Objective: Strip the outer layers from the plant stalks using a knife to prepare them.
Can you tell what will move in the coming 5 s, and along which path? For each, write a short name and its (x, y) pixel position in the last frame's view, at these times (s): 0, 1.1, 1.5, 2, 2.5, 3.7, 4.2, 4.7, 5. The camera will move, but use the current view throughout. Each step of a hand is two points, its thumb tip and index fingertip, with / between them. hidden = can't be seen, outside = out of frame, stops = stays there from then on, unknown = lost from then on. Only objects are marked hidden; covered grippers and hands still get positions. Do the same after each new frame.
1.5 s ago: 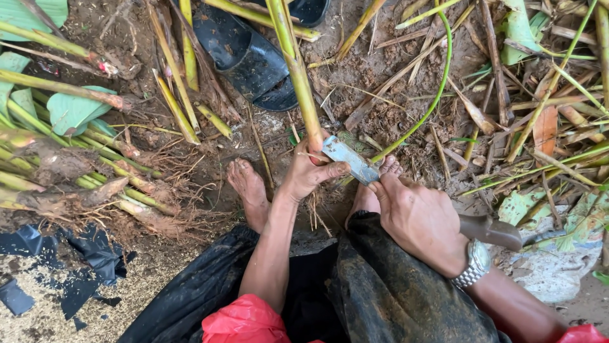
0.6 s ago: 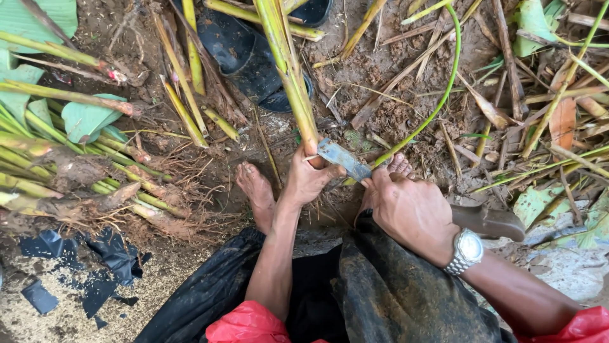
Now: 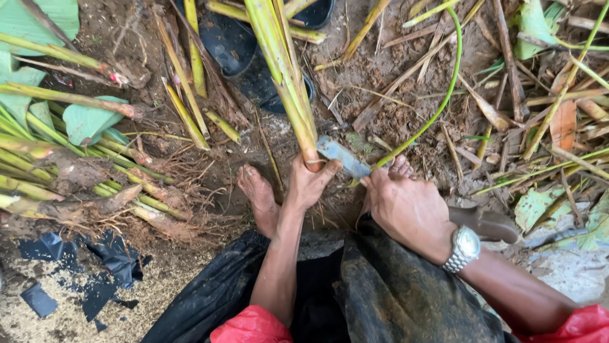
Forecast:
knife with a dark handle: (376, 179) (380, 63) (259, 127) outside (377, 124) (343, 176) stops
thick yellow-green plant stalk: (288, 81) (312, 62) (324, 44) (312, 53) (241, 34) (275, 74) stops
long green-brown leaf sheath: hidden (391, 45) (206, 81) outside (578, 64) stops
left hand: (339, 164)/(324, 149) (341, 147)/(324, 144) (344, 148)/(332, 145) (349, 176)/(335, 161) (284, 119)/(291, 124) (323, 164)/(299, 134) (328, 163)/(304, 132) (322, 156)/(307, 150) (321, 151)/(307, 149)
right hand: (369, 181)/(384, 190) (351, 77)/(358, 76) (283, 125)/(286, 113) (566, 37)/(569, 34) (381, 125)/(376, 149) (344, 183)/(358, 197) (342, 179)/(357, 194) stops

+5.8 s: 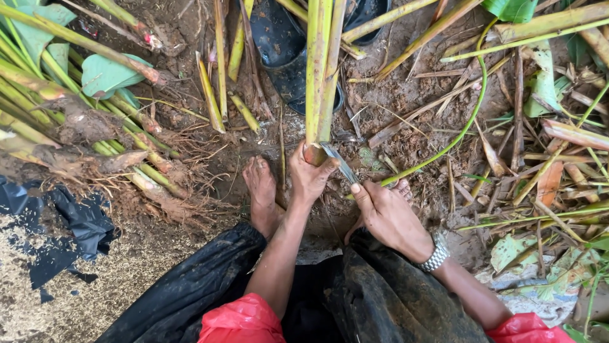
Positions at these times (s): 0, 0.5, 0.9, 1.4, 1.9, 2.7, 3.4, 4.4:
knife with a dark handle: (356, 183) (351, 181) (356, 170) (355, 170) (354, 169) (353, 193) (347, 183) (350, 173)
thick yellow-green plant stalk: (320, 74) (307, 76) (311, 70) (316, 79) (313, 77) (299, 86) (295, 86) (288, 84)
left hand: (347, 160)/(327, 147) (331, 154)/(321, 155) (335, 145)/(324, 158) (347, 146)/(335, 162) (339, 151)/(320, 150) (328, 180)/(314, 165) (328, 179)/(305, 146) (317, 154)/(312, 167)
right hand: (354, 189)/(361, 211) (353, 185)/(359, 210) (360, 176)/(369, 204) (358, 176)/(362, 199) (358, 179)/(363, 201) (348, 201)/(362, 211) (344, 192)/(359, 200) (345, 181)/(360, 191)

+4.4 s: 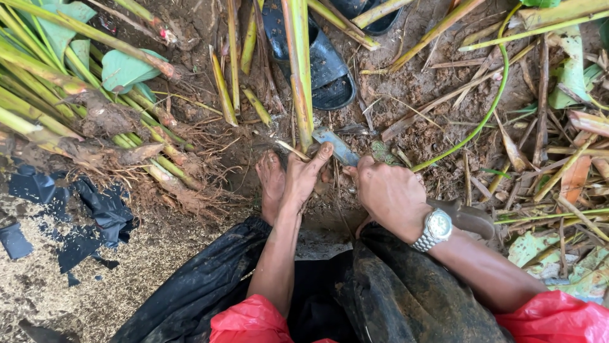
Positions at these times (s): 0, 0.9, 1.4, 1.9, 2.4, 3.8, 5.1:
knife with a dark handle: (362, 165) (361, 45) (372, 67) (414, 51) (390, 148) (373, 158) (389, 136)
thick yellow-green plant stalk: (300, 74) (333, 54) (336, 58) (332, 48) (335, 60) (330, 70) (299, 39)
narrow orange-brown sheath: hidden (345, 55) (358, 74) (395, 59) (398, 57) (389, 67) (406, 67)
left hand: (328, 145)/(323, 159) (352, 146)/(335, 135) (355, 147)/(339, 135) (349, 135)/(333, 124) (355, 145)/(342, 129) (358, 150)/(337, 128) (331, 136)/(313, 130)
right hand: (356, 173)/(372, 183) (338, 60)/(349, 61) (348, 83)/(351, 83) (370, 59)/(374, 64) (390, 147)/(397, 168) (370, 165)/(388, 177) (386, 145)/(399, 162)

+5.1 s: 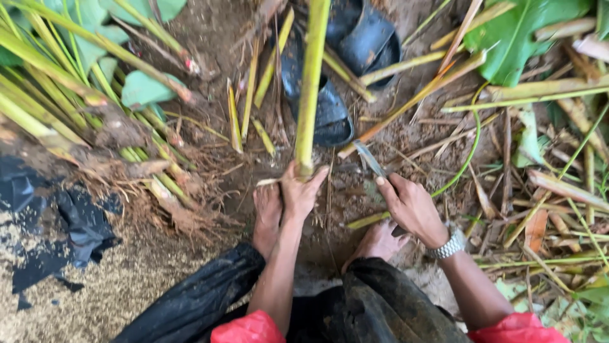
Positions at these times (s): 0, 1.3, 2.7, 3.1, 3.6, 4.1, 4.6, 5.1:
knife with a dark handle: (382, 175) (400, 172) (420, 154) (414, 168) (426, 161) (437, 158) (426, 157) (399, 155)
thick yellow-green plant stalk: (310, 86) (84, 192) stops
leafy plant stalk with several stems: hidden outside (425, 105) (416, 124) (431, 123) (435, 131) (413, 115) (395, 120)
short dry sheath strip: hidden hidden (424, 88) (413, 102) (411, 116) (420, 115) (396, 122) (371, 130)
left hand: (329, 171)/(312, 164) (299, 9)/outside (380, 146)/(379, 144) (401, 137)/(395, 131) (388, 150)/(381, 145) (344, 155)/(348, 153) (376, 186)/(374, 178) (374, 181)/(366, 161)
right hand: (379, 183)/(389, 199) (378, 174)/(388, 190) (391, 147)/(397, 151) (387, 162)/(394, 166) (404, 151)/(406, 159) (408, 152)/(416, 156) (407, 161)/(399, 150) (374, 159)/(377, 152)

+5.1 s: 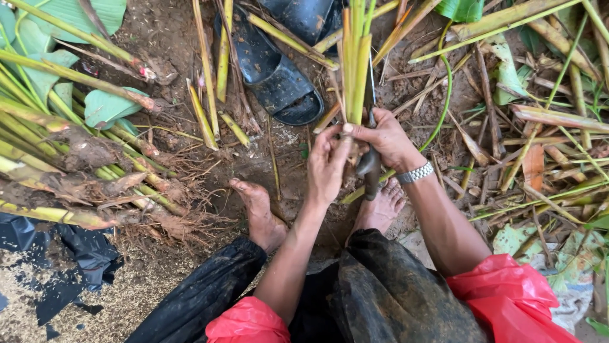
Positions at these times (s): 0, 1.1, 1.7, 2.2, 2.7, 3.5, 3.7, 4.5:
knife with a dark handle: (372, 114) (377, 101) (374, 92) (412, 75) (389, 84) (419, 80) (421, 80) (432, 84)
leafy plant stalk with several stems: (355, 76) (355, 72) (347, 85) (381, 72) (365, 70) (389, 80) (390, 75) (401, 65)
short dry sheath strip: (337, 93) (294, 122) (280, 128) (290, 119) hidden hidden hidden hidden
left hand: (349, 145)/(339, 128) (313, 137)/(324, 138) (288, 157)/(301, 163) (298, 142)/(284, 128) (344, 150)/(338, 150) (49, 159)/(51, 163) (35, 111)/(29, 110) (373, 140)/(372, 156)
right hand: (347, 124)/(349, 116) (351, 110)/(353, 106) (345, 96)/(351, 96) (380, 81)/(387, 76) (351, 96)/(365, 94) (388, 96)/(390, 93) (386, 96)/(393, 95) (396, 84)/(399, 90)

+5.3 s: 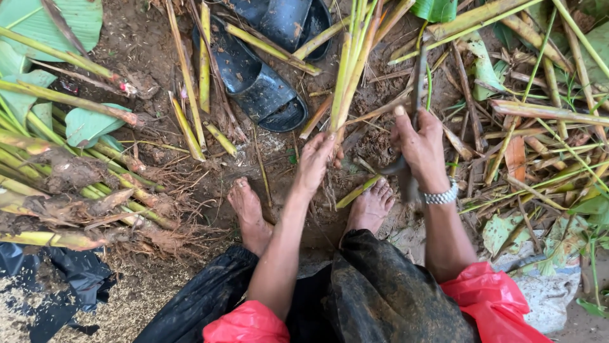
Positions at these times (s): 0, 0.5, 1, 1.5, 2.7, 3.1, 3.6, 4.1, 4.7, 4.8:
knife with a dark handle: (417, 114) (366, 183) (366, 183) (368, 182) (368, 184) (370, 181) (371, 181) (373, 179) (405, 142) (395, 136)
leafy plant stalk with several stems: (348, 71) (345, 93) (345, 95) (345, 97) (339, 97) (331, 95) (333, 97) (334, 96) (345, 95) (349, 92)
left hand: (335, 135)/(339, 143) (360, 169)/(339, 154) (366, 180)/(345, 136) (359, 177)/(340, 149) (351, 176)/(344, 168) (344, 165)/(331, 164) (352, 169)/(332, 162) (341, 162)/(331, 172) (340, 154)/(342, 159) (344, 151)/(344, 150)
right hand: (399, 113)/(391, 125) (366, 194)/(360, 174) (370, 202)/(359, 180) (372, 201)/(364, 181) (365, 196)/(350, 177) (366, 190)/(351, 171) (367, 192)/(351, 173) (369, 189)/(351, 168) (378, 143)/(383, 151) (371, 132)/(373, 139)

